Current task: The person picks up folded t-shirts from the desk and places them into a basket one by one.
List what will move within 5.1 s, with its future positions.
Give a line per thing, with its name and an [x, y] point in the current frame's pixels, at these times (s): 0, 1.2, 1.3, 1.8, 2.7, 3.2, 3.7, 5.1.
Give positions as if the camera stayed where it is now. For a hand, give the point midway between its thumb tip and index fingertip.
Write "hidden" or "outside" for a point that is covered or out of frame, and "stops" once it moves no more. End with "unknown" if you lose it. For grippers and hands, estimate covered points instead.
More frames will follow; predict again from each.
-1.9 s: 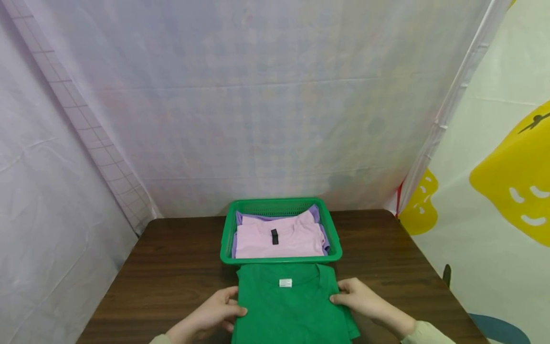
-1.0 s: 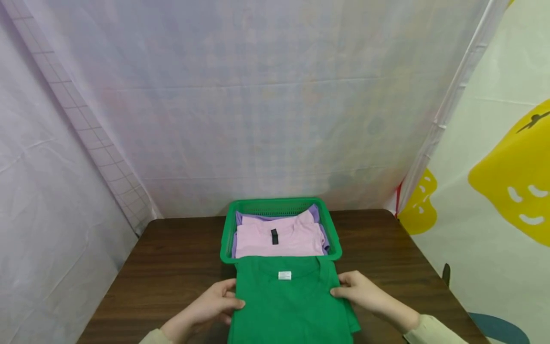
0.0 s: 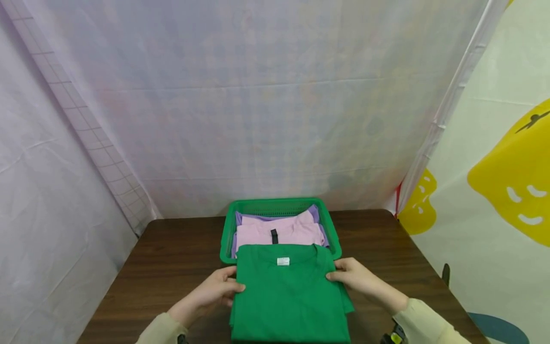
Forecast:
folded green t-shirt: [288, 290] [287, 268] [287, 267] [287, 261] [287, 254] [285, 247] [285, 240] hidden
left hand: [256, 277] [256, 255] [256, 254] [256, 249] [256, 243] [254, 235] [251, 229] unknown
right hand: [334, 275] [332, 254] [332, 253] [332, 245] [330, 239] [327, 233] [325, 225] unknown

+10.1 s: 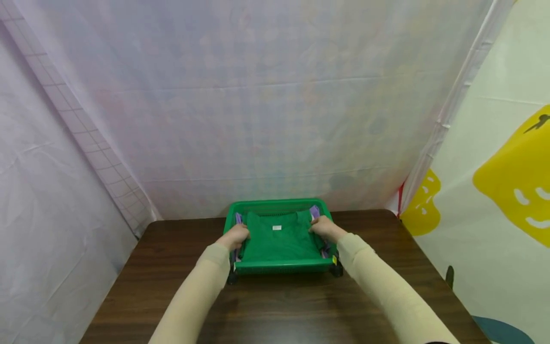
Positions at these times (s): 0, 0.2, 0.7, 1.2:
left hand: [256, 230] [256, 227] [242, 208] unknown
right hand: [317, 225] [319, 221] [331, 209] unknown

